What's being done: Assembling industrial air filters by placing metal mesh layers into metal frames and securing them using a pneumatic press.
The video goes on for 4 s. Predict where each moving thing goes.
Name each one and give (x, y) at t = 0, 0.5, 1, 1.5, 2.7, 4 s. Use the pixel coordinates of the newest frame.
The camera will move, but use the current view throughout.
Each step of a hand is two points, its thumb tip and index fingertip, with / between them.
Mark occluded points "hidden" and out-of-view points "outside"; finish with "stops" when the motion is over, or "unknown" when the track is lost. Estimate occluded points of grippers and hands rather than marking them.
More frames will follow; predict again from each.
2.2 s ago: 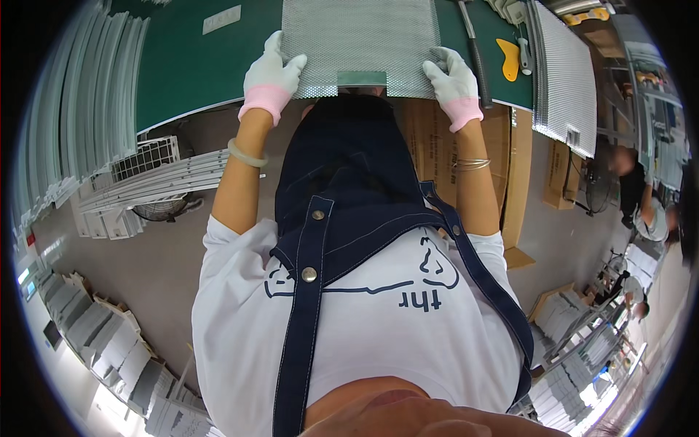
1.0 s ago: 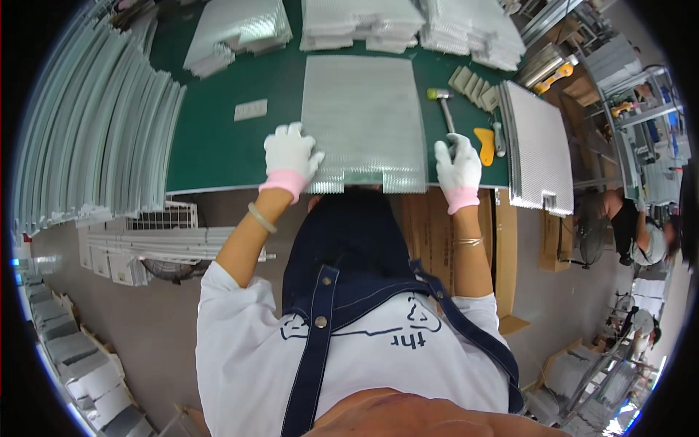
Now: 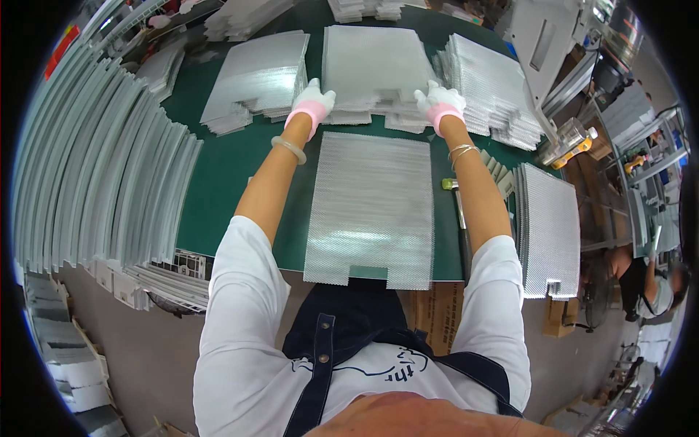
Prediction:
fine metal mesh sheet: (375, 66) (380, 55) (384, 60) (371, 210) (372, 210) (382, 214)
left hand: (328, 92)/(312, 79) (324, 78)/(303, 68) (314, 68)/(303, 51) (309, 233)/(297, 209) (319, 234)/(308, 213) (314, 227)/(307, 217)
right hand: (418, 94)/(431, 92) (438, 64)/(435, 49) (456, 96)/(459, 80) (434, 246)/(438, 248) (428, 247)/(435, 248) (508, 264)/(507, 259)

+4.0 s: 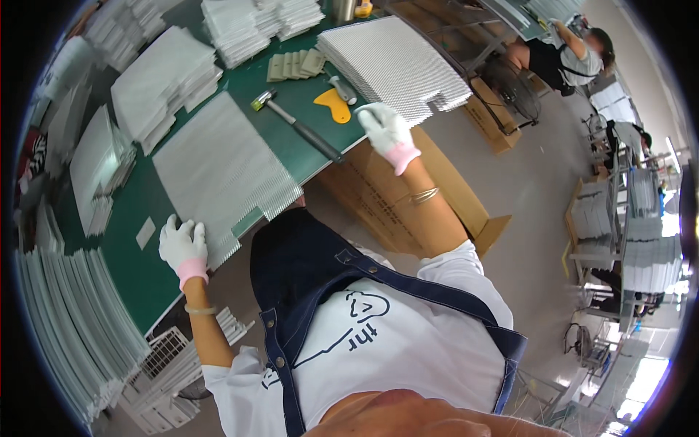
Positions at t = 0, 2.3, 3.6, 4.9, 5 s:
coarse metal mesh sheet: (395, 66) (217, 162) (234, 174) (226, 170) (222, 174)
left hand: (198, 228)/(189, 225) (157, 250)/(175, 231) (208, 225)/(186, 221) (208, 224)/(198, 211) (208, 224)/(200, 211)
right hand: (362, 115)/(361, 112) (317, 159)/(314, 154) (285, 162)/(295, 151) (277, 174)/(291, 159) (273, 179)/(285, 165)

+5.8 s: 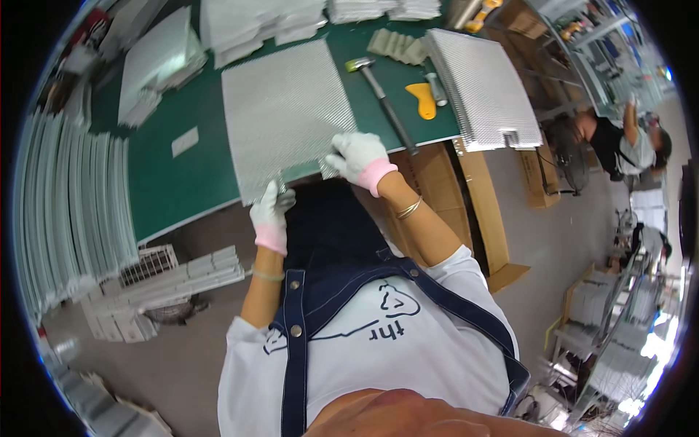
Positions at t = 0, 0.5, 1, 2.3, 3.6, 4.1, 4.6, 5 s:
gray-green plastic latch: (418, 51) (421, 51) (340, 200) (316, 189) (314, 194) (316, 188) stops
left hand: (271, 183)/(282, 185) (272, 183)/(281, 185) (278, 180)/(290, 183) (285, 184)/(290, 181) (295, 194)/(297, 197) (283, 186)/(291, 186) (283, 186)/(288, 186) (292, 188)/(302, 188)
right hand: (330, 156)/(342, 150) (419, 62)/(421, 59) (349, 178)/(344, 179) (327, 181)/(323, 181) (339, 171)/(341, 183) (340, 174)/(337, 182) (326, 179)/(318, 182) (346, 167)/(338, 172)

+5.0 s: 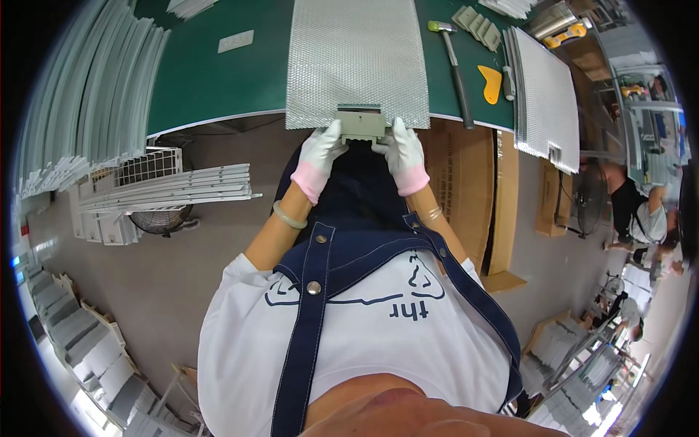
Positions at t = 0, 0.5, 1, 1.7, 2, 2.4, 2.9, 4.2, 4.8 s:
coarse metal mesh sheet: (356, 59) (359, 63) (358, 68) (343, 70) (341, 71) (339, 70) (353, 57) stops
gray-green plastic latch: (360, 126) (359, 124) (352, 129) (330, 131) (328, 130) (329, 129) (353, 117) stops
bendable metal frame strip: hidden hidden hidden hidden hidden hidden hidden (183, 189) (241, 175)
left hand: (334, 120)/(341, 125) (349, 116)/(355, 116) (341, 121)/(350, 117) (328, 120)/(327, 113) (331, 116)/(331, 120) (325, 116)/(335, 114) (264, 126)/(275, 129) (246, 170)/(250, 165) (202, 174)/(182, 177)
right hand: (396, 117)/(382, 121) (387, 124)/(379, 134) (381, 136)/(366, 142) (323, 107)/(310, 83) (325, 107)/(309, 85) (329, 91)/(315, 68) (428, 108)/(428, 107) (394, 146)/(387, 150) (351, 147)/(335, 138)

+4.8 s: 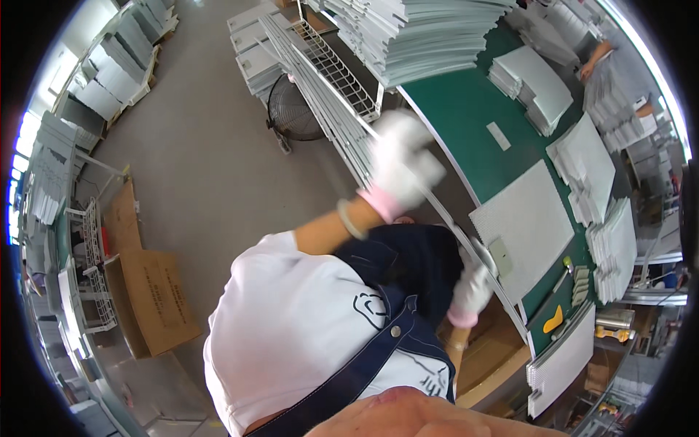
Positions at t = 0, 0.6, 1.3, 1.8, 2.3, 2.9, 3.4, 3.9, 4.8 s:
bendable metal frame strip: (428, 197) (473, 254) (480, 338) (471, 334) (448, 339) (448, 335) (460, 329) (465, 334) (464, 338)
left hand: (422, 163)/(415, 145) (376, 139)/(389, 144) (460, 232)/(457, 226) (432, 221)/(428, 208) (504, 285)/(498, 291) (512, 280)/(510, 287) (504, 287)/(498, 295) (458, 199)/(460, 199) (465, 201)/(467, 203)
right hand: (483, 267)/(480, 252) (558, 332)/(558, 311) (551, 293)/(540, 276) (552, 283)/(545, 277) (510, 307)/(511, 297) (509, 303)/(510, 293) (515, 290)/(507, 292) stops

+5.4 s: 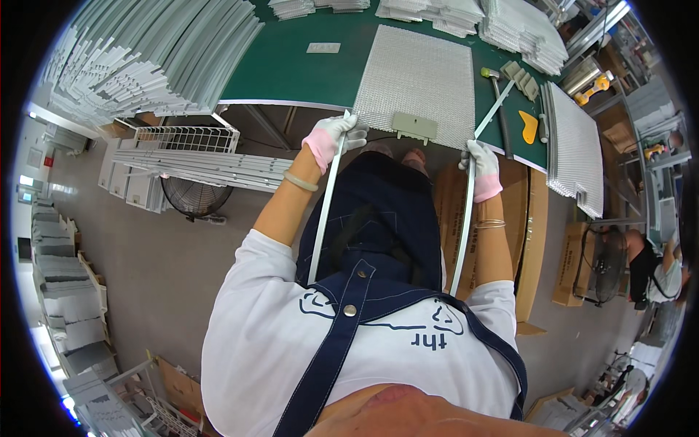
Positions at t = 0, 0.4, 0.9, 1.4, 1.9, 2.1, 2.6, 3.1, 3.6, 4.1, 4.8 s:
coarse metal mesh sheet: (418, 83) (418, 83) (418, 83) (418, 84) (417, 92) (417, 96) (418, 94) (416, 107) (426, 96) outside outside
gray-green plastic latch: (415, 127) (415, 127) (415, 127) (414, 128) (411, 137) (412, 144) (416, 143) (409, 156) (424, 150) outside (452, 34)
bendable metal frame strip: (467, 222) (468, 222) (467, 222) (466, 223) (458, 233) (457, 233) (460, 228) (457, 231) (473, 220) (530, 90) (507, 72)
left hand: (354, 112)/(357, 121) (358, 118)/(357, 127) (359, 113)/(360, 119) (363, 113)/(364, 122) (353, 122)/(353, 126) (350, 128)/(352, 127) (355, 124)/(365, 121) (353, 129)/(360, 131) (364, 105)/(366, 102) outside outside
right hand: (469, 141)/(466, 143) (469, 141)/(467, 143) (469, 141)/(467, 143) (468, 142)/(465, 146) (457, 146)/(457, 148) (462, 142)/(458, 140) (462, 137)/(458, 135) (456, 146)/(451, 135) (480, 136)/(472, 128) (563, 21)/(563, 2) (515, 25)/(517, 14)

